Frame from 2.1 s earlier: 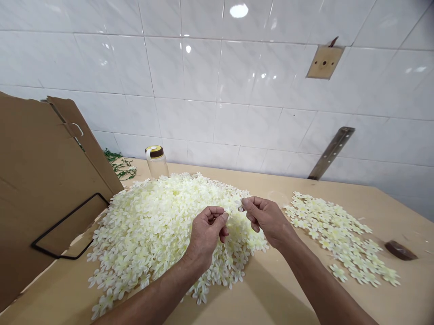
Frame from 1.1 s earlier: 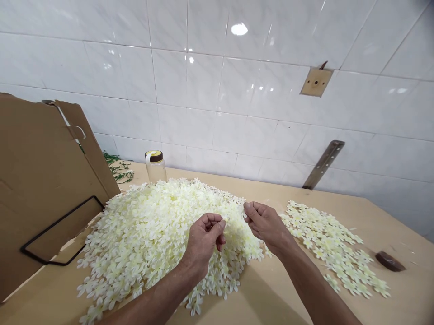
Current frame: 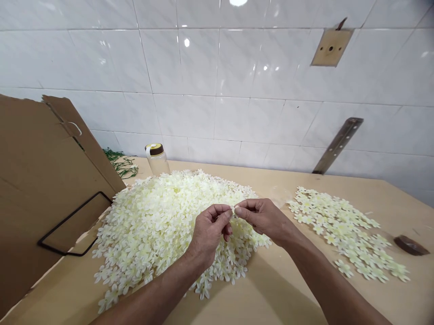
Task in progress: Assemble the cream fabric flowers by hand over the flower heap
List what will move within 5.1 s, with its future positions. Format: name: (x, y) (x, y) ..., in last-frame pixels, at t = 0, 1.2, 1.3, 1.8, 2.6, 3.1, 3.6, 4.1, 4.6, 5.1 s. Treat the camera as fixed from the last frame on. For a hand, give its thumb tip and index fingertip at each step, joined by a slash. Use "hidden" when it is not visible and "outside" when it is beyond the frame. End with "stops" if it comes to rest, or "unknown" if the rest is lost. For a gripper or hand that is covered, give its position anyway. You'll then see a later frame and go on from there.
cream fabric flower: (233, 211) (237, 213) (238, 218) (233, 213) (248, 197) (233, 208) (234, 210) (237, 208) (237, 210) (262, 196)
left hand: (234, 212)/(231, 212) (233, 210)/(233, 217) (234, 210)/(234, 218) (231, 207)/(228, 212) (227, 206)/(224, 209) (226, 203)/(223, 206) (232, 207)/(229, 210) (229, 204)/(229, 209) (235, 206)/(233, 213) (262, 189)/(256, 198)
right hand: (235, 209)/(238, 220) (237, 203)/(247, 222) (234, 205)/(246, 224) (234, 214)/(240, 225) (247, 198)/(258, 215) (239, 204)/(239, 215) (236, 205)/(236, 219) (240, 205)/(240, 213) (239, 208)/(239, 216) (264, 193)/(263, 207)

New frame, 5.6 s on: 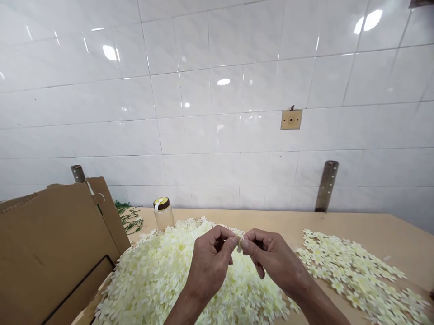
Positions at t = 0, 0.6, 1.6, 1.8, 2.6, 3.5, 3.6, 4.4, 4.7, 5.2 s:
cream fabric flower: (239, 242) (245, 246) (246, 239) (246, 241) (258, 235) (246, 239) (247, 241) (244, 250) (243, 251) (239, 252)
left hand: (238, 236)/(235, 246) (245, 239)/(244, 249) (245, 240)/(245, 241) (244, 238)/(241, 242) (232, 230)/(227, 239) (243, 240)/(246, 242) (244, 241)/(245, 244) (241, 247)/(241, 253) stops
right hand: (240, 241)/(245, 254) (246, 243)/(256, 260) (246, 243)/(253, 257) (247, 243)/(252, 255) (260, 230)/(263, 246) (250, 236)/(251, 249) (249, 236)/(250, 249) (244, 251)/(249, 258) (244, 253)/(248, 261) (241, 255)/(243, 263)

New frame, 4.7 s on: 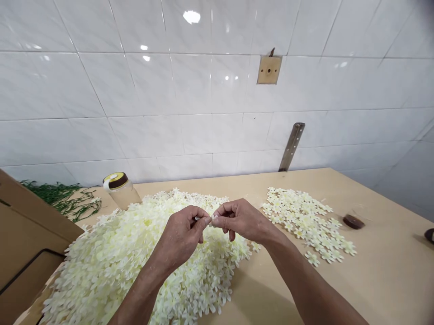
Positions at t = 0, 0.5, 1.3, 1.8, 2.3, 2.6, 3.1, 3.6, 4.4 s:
cream fabric flower: (212, 219) (207, 221) (211, 217) (211, 218) (214, 212) (212, 211) (204, 210) (207, 213) (210, 212)
left hand: (210, 218)/(209, 225) (208, 218)/(206, 223) (197, 210)/(201, 216) (205, 212)/(203, 221) (193, 202)/(191, 213) (192, 203)/(191, 213) (201, 209)/(198, 216) (199, 209)/(200, 215) (204, 209)/(205, 220)
right hand: (211, 222)/(216, 228) (208, 224)/(211, 230) (210, 212)/(222, 228) (210, 215)/(220, 230) (213, 210)/(223, 224) (211, 209)/(221, 225) (210, 208)/(209, 222) (209, 210)/(212, 219) (213, 206)/(223, 222)

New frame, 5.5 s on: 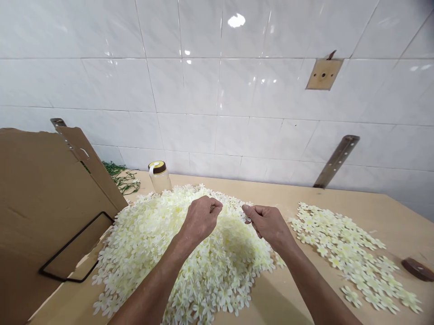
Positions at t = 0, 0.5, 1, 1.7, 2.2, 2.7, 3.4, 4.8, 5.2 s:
cream fabric flower: (244, 215) (233, 208) (235, 216) (242, 221) (241, 217) (234, 213) (236, 213) (238, 219) hidden
left hand: (221, 209)/(224, 213) (233, 213)/(234, 205) (235, 216)/(232, 214) (244, 210)/(239, 224) (233, 202)/(227, 211) (230, 201)/(226, 210) (231, 206)/(229, 211) (219, 209)/(219, 214) (252, 233)/(258, 241)
right hand: (243, 206)/(252, 226) (241, 208)/(234, 214) (238, 215)/(242, 226) (242, 211)/(249, 231) (243, 211)/(250, 231) (238, 213)/(236, 220) (241, 211)/(241, 221) (237, 211)/(240, 225) (258, 198)/(255, 195)

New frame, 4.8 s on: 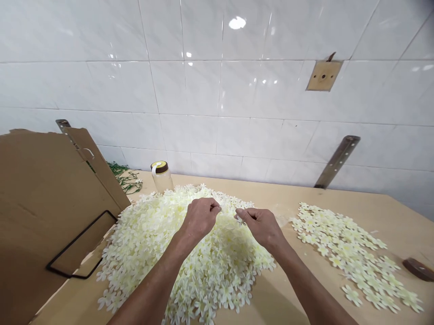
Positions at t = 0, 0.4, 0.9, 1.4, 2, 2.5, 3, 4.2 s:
cream fabric flower: (352, 294) (352, 294) (352, 294) (352, 286) (310, 262) (319, 268) stops
left hand: (220, 208)/(220, 213) (253, 231)/(259, 239) outside/(310, 324) (296, 313)/(304, 306) (294, 303)/(307, 308) (292, 303)/(305, 308) (292, 301)/(304, 304) (288, 280)/(287, 281)
right hand: (238, 210)/(240, 223) (258, 197)/(256, 194) (330, 240)/(338, 254) (353, 293)/(352, 291) (316, 264)/(306, 261) (307, 238)/(301, 234) (331, 230)/(330, 230) (300, 275)/(284, 270)

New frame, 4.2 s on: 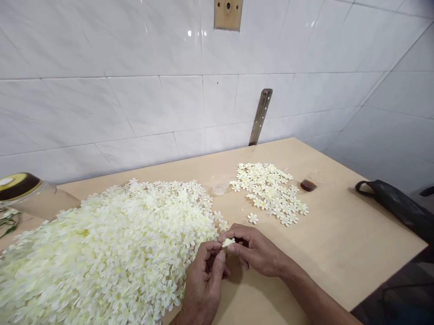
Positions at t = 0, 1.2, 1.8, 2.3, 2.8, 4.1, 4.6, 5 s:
cream fabric flower: (228, 243) (223, 247) (221, 248) (221, 252) (219, 254) (222, 257) (227, 259) (221, 252)
left hand: (222, 254)/(224, 252) (221, 245)/(220, 263) (217, 241)/(219, 261) (217, 241)/(218, 262) (217, 243)/(218, 264) (216, 245)/(227, 270) (222, 252)/(224, 270) (218, 245)/(222, 264)
right hand: (229, 246)/(219, 245) (228, 251)/(226, 261) (230, 264)/(217, 236) (222, 259)/(221, 263) (225, 257)/(233, 268) (227, 260)/(233, 275) (231, 262)/(221, 258) (229, 255)/(235, 266)

